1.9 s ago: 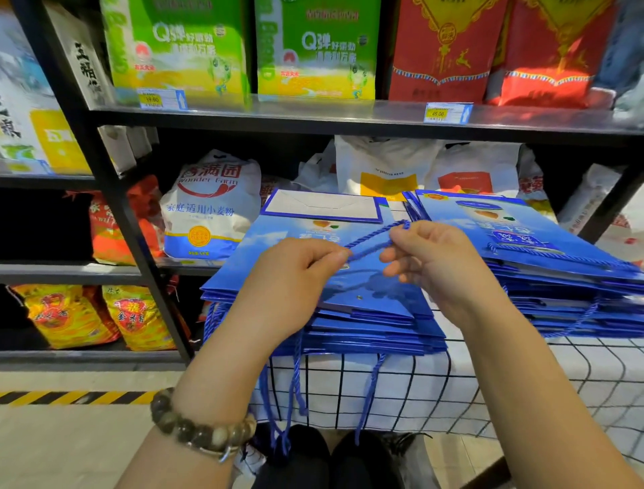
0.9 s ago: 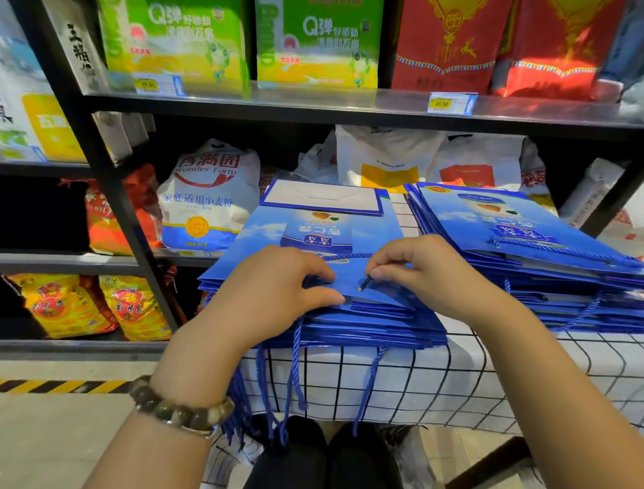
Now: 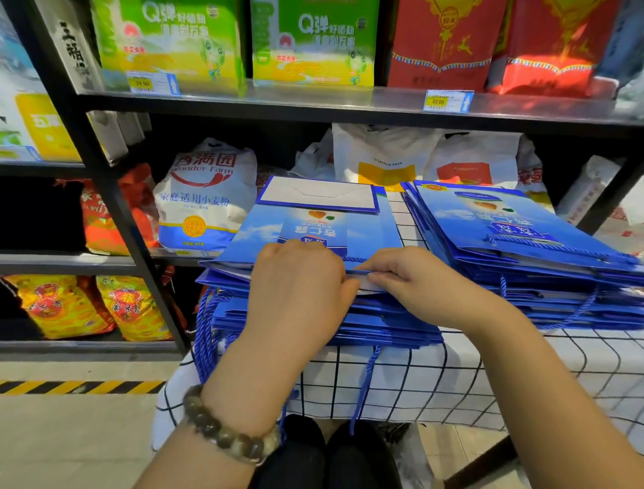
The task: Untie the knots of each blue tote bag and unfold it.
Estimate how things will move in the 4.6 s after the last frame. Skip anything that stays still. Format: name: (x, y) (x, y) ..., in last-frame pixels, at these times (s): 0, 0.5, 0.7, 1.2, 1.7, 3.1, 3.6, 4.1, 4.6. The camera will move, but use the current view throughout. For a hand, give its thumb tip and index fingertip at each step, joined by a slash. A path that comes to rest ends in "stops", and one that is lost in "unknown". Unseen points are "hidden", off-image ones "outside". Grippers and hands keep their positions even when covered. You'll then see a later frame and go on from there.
blue paper tote bag with rope handles: (314, 228) (313, 231) (311, 232) (314, 233) (314, 227) (304, 215) (318, 220) (324, 224) (322, 226)
left hand: (364, 262)/(336, 276) (355, 270)/(347, 291) (359, 238)/(348, 259) (344, 232)/(341, 212) (366, 291)/(354, 261) (287, 241)/(285, 234) (365, 295)/(352, 302) (313, 237)/(282, 266) (329, 209)/(348, 192)
right hand: (363, 269)/(348, 274) (367, 268)/(371, 276) (368, 279)/(379, 285) (370, 292)/(374, 294) (382, 265)/(388, 269) (341, 283)/(363, 274) (402, 228)/(402, 209) (435, 219)/(435, 216) (322, 234)/(313, 193)

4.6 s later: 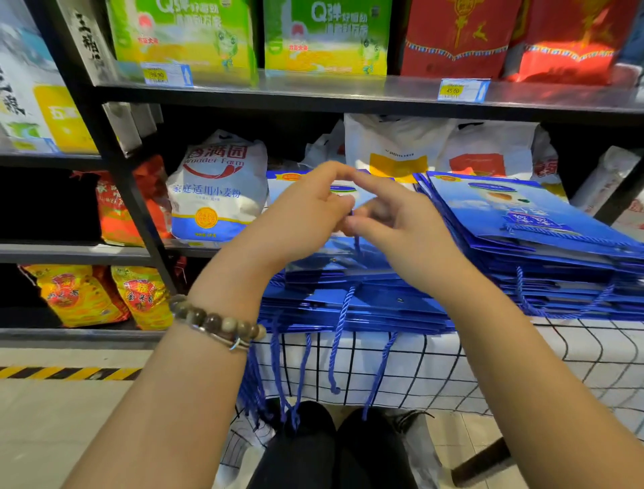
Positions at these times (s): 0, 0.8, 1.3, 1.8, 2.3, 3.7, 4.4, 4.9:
blue paper tote bag with rope handles: (340, 214) (337, 212) (336, 220) (336, 217) (336, 213) (337, 213) (338, 219) (334, 201)
left hand: (348, 197)/(366, 180) (341, 211)/(335, 226) (337, 283)/(320, 269) (337, 264)/(327, 273) (325, 230)/(308, 249) (340, 250)/(340, 247) (264, 213)/(265, 228) (271, 209)/(243, 237)
right hand: (341, 221)/(332, 181) (337, 225)/(327, 220) (336, 255)/(331, 259) (329, 254)/(326, 264) (334, 266)/(313, 267) (339, 281)/(347, 278) (401, 249)/(421, 258) (405, 214)/(425, 200)

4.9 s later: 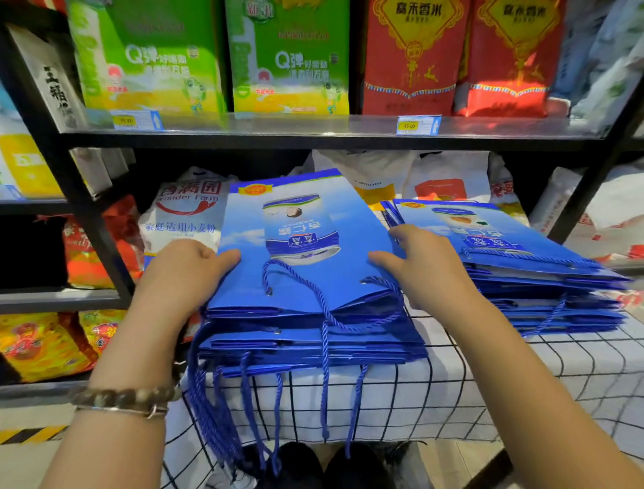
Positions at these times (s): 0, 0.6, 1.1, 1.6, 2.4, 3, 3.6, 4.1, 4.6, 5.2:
blue paper tote bag with rope handles: (300, 237) (483, 181) (475, 234) (478, 234) (469, 241) (479, 230) stops
blue paper tote bag with rope handles: (302, 329) (302, 329) (302, 329) (302, 329) (302, 329) (302, 329) (311, 264) (308, 258) (306, 255) (306, 263)
left hand: (238, 249)/(209, 280) (444, 178)/(417, 178) (433, 244)/(421, 245) (448, 244)/(428, 232) (515, 267)/(487, 264) (419, 244)/(412, 230) (324, 310)/(302, 324) (288, 234)/(280, 255) (258, 300)/(264, 297) (262, 316)/(257, 297)
right hand: (368, 246)/(387, 231) (576, 194)/(583, 194) (562, 246)/(567, 254) (574, 248)/(578, 265) (519, 256)/(512, 258) (438, 227)/(425, 206) (332, 287)/(336, 303) (225, 319)/(285, 322) (271, 263)/(272, 265) (277, 299)/(271, 295)

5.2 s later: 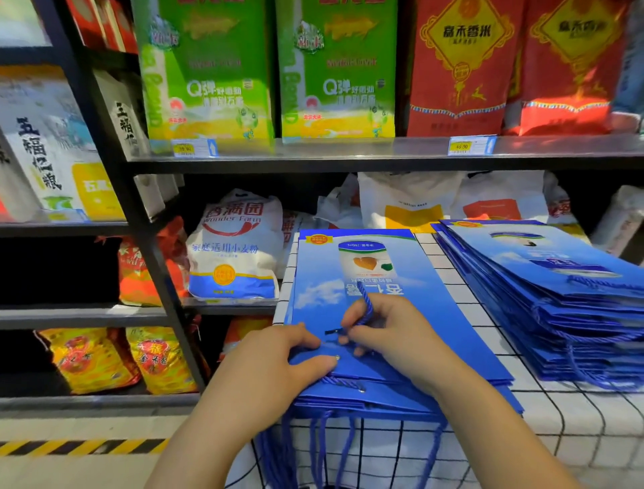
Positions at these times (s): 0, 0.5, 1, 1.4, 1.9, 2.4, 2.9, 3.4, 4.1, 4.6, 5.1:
blue paper tote bag with rope handles: (374, 294) (375, 296) (376, 294) (376, 295) (375, 295) (375, 293) (374, 293) (373, 294) (376, 295) (374, 229) (406, 251)
left hand: (335, 352)/(324, 329) (338, 364)/(329, 329) (333, 356)/(334, 341) (341, 347)/(329, 347) (335, 329)/(324, 342) (347, 322)/(322, 330) (349, 324)/(335, 345) (333, 311)/(332, 297) (281, 306)/(289, 309) (432, 344)/(397, 264) (400, 339)/(380, 276)
right hand: (345, 332)/(343, 329) (337, 336)/(340, 333) (342, 331)/(347, 327) (330, 331)/(342, 304) (332, 326)/(347, 357) (340, 339)/(343, 352) (348, 335)/(354, 352) (349, 353)/(357, 357) (324, 341)/(325, 322) (408, 226)/(383, 234) (482, 254)/(502, 251)

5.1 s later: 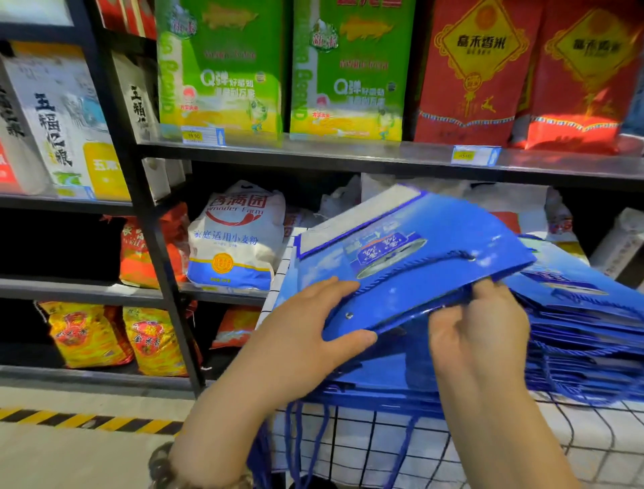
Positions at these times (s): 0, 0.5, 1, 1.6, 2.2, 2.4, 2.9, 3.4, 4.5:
blue paper tote bag with rope handles: (397, 252) (369, 285) (367, 293) (388, 287) (368, 289) (366, 286) (367, 293) stops
left hand: (377, 332)/(365, 271) (369, 346)/(358, 318) (303, 329)/(312, 326) (377, 259)/(391, 244) (359, 257)/(350, 250) (359, 314)/(342, 319) (356, 354)/(348, 337) (353, 353)/(346, 349) (351, 317)/(318, 330)
right hand: (464, 257)/(481, 255) (437, 288)/(449, 251) (347, 341)/(342, 320) (328, 326)/(370, 362) (365, 305)/(368, 310) (361, 330)/(362, 314) (345, 335)/(350, 333) (345, 342)/(342, 336) (340, 344)/(324, 350)

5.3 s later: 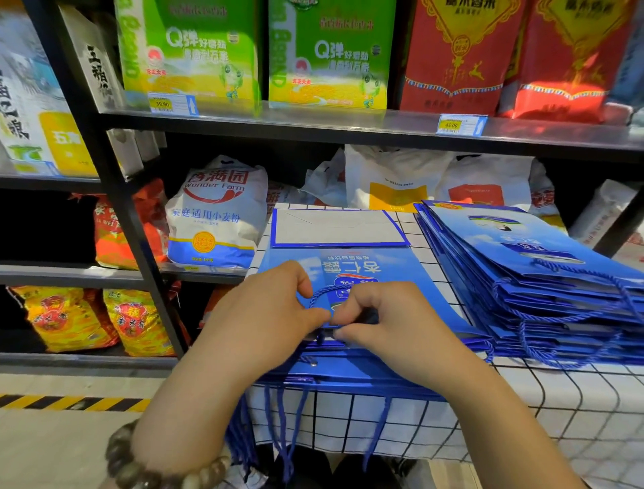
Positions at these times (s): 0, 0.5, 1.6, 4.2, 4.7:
blue paper tote bag with rope handles: (350, 274) (355, 277) (335, 266) (533, 252) (565, 249)
left hand: (330, 305)/(305, 294) (298, 287)/(309, 264) (258, 264)/(252, 223) (549, 288)/(516, 270) (448, 278)/(443, 251)
right hand: (329, 329)/(337, 334) (330, 335)/(338, 342) (392, 276)/(404, 258) (550, 267)/(553, 258) (476, 246)/(464, 224)

